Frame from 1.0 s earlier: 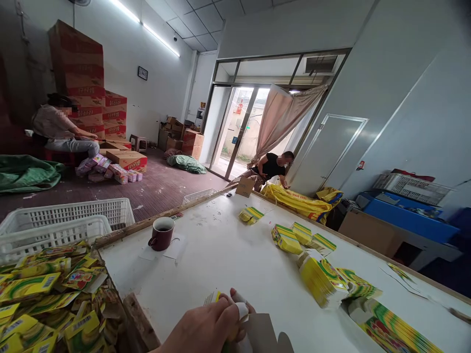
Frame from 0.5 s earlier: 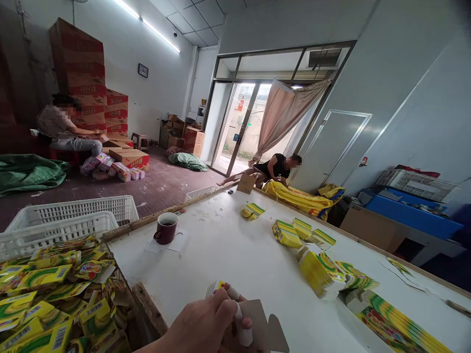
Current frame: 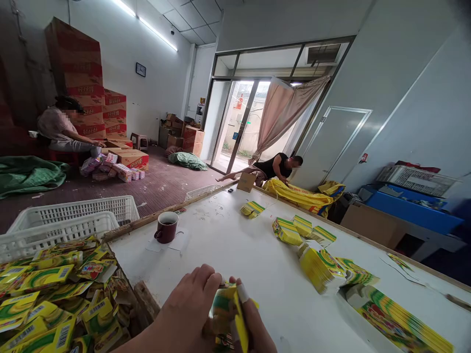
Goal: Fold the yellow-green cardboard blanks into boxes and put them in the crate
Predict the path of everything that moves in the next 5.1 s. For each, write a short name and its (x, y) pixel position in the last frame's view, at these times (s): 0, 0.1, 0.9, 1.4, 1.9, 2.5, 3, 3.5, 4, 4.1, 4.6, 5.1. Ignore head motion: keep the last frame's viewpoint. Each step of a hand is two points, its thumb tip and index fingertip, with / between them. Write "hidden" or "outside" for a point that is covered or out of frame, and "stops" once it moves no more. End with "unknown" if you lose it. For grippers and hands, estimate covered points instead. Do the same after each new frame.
yellow-green cardboard box: (227, 314) (222, 317) (216, 326) (215, 325) (214, 323) (222, 316) hidden hidden hidden hidden hidden hidden
yellow-green cardboard box: hidden hidden hidden hidden hidden hidden hidden hidden (230, 290) (228, 291) (211, 346) outside
left hand: (203, 330)/(221, 293) (201, 330)/(219, 300) (204, 349)/(217, 297) (212, 350)/(218, 290) (202, 342)/(217, 290) (216, 311)/(210, 302) (145, 272)/(135, 270) (193, 326)/(198, 294) outside outside outside/(204, 338) outside
right hand: (230, 321)/(236, 284) (224, 320)/(240, 282) (227, 345)/(216, 325) (217, 350)/(228, 301) (225, 346)/(211, 328) (232, 334)/(247, 291) (299, 335)/(305, 319) (263, 318)/(258, 321) (247, 313)/(247, 294) (244, 312)/(239, 294) outside/(237, 332) outside

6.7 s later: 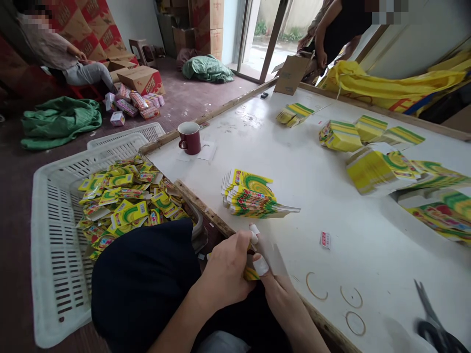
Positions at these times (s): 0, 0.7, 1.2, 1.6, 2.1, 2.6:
yellow-green cardboard box: (250, 267) (244, 248) (248, 248) (250, 246) (249, 246) (184, 205)
left hand: (249, 270)/(255, 246) (237, 262)/(234, 238) (250, 265)/(237, 235) (242, 240)/(236, 233) (230, 233)/(232, 230) (155, 213)/(167, 207)
right hand: (256, 253)/(248, 223) (253, 262)/(251, 234) (256, 261)/(253, 244) (255, 261)/(268, 230) (263, 239)/(266, 226) (288, 219)/(291, 203)

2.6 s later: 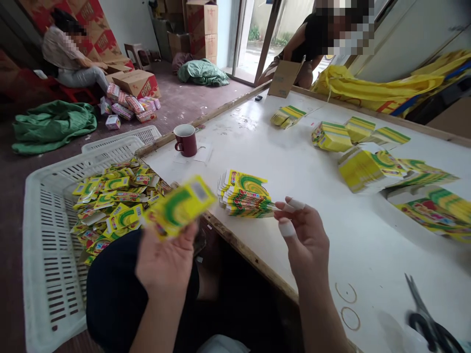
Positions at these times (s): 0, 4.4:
left hand: (151, 215)/(163, 209) (214, 234)/(215, 227)
right hand: (281, 217)/(284, 202) (243, 252)/(242, 240)

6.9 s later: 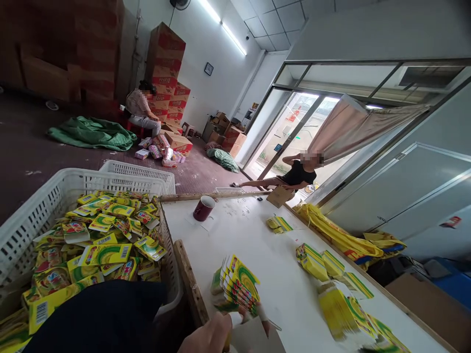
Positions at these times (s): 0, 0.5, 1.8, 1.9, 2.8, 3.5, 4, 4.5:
yellow-green cardboard box: hidden outside (104, 217) (72, 223) stops
yellow-green cardboard box: hidden hidden (248, 277) (248, 282) (206, 313) (230, 339) (227, 349) outside

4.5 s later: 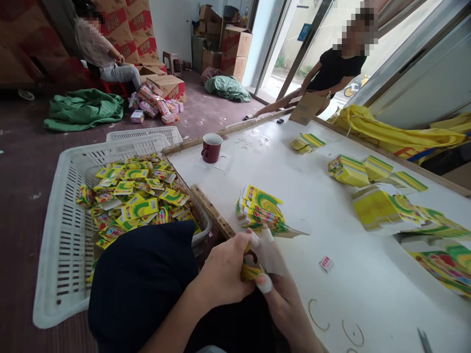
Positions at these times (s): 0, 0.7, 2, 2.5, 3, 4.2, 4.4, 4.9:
yellow-green cardboard box: (252, 267) (249, 257) hidden hidden hidden hidden hidden hidden
yellow-green cardboard box: hidden hidden (202, 240) (253, 241) (265, 263) (253, 255) (250, 253) (255, 243)
left hand: (251, 275)/(256, 248) (248, 275)/(245, 245) (190, 233)/(218, 230) (223, 238)/(225, 219) (267, 283)/(266, 240) (253, 268)/(248, 243) (250, 268)/(246, 242) (242, 236)/(228, 222)
right hand: (252, 265)/(246, 235) (262, 270)/(253, 259) (215, 277)/(220, 244) (272, 252)/(263, 249) (280, 258)/(279, 224) (260, 267)/(253, 253) (257, 268)/(251, 248) (268, 263)/(264, 247)

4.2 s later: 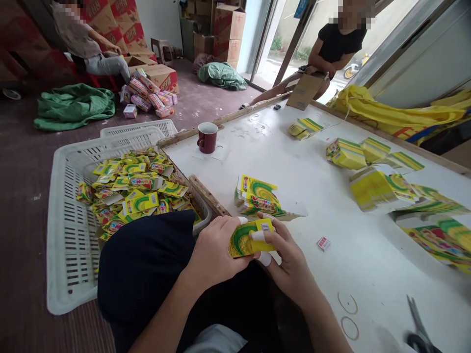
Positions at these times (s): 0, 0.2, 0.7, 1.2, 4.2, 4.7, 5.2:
yellow-green cardboard box: (252, 238) (249, 236) (254, 226) (255, 235) hidden hidden hidden
left hand: (253, 250)/(246, 228) (250, 251)/(245, 226) (240, 220)/(227, 209) (247, 229)/(239, 218) unknown
right hand: (258, 249)/(252, 236) (255, 249)/(250, 231) (266, 244)/(262, 230) (260, 248)/(271, 223) unknown

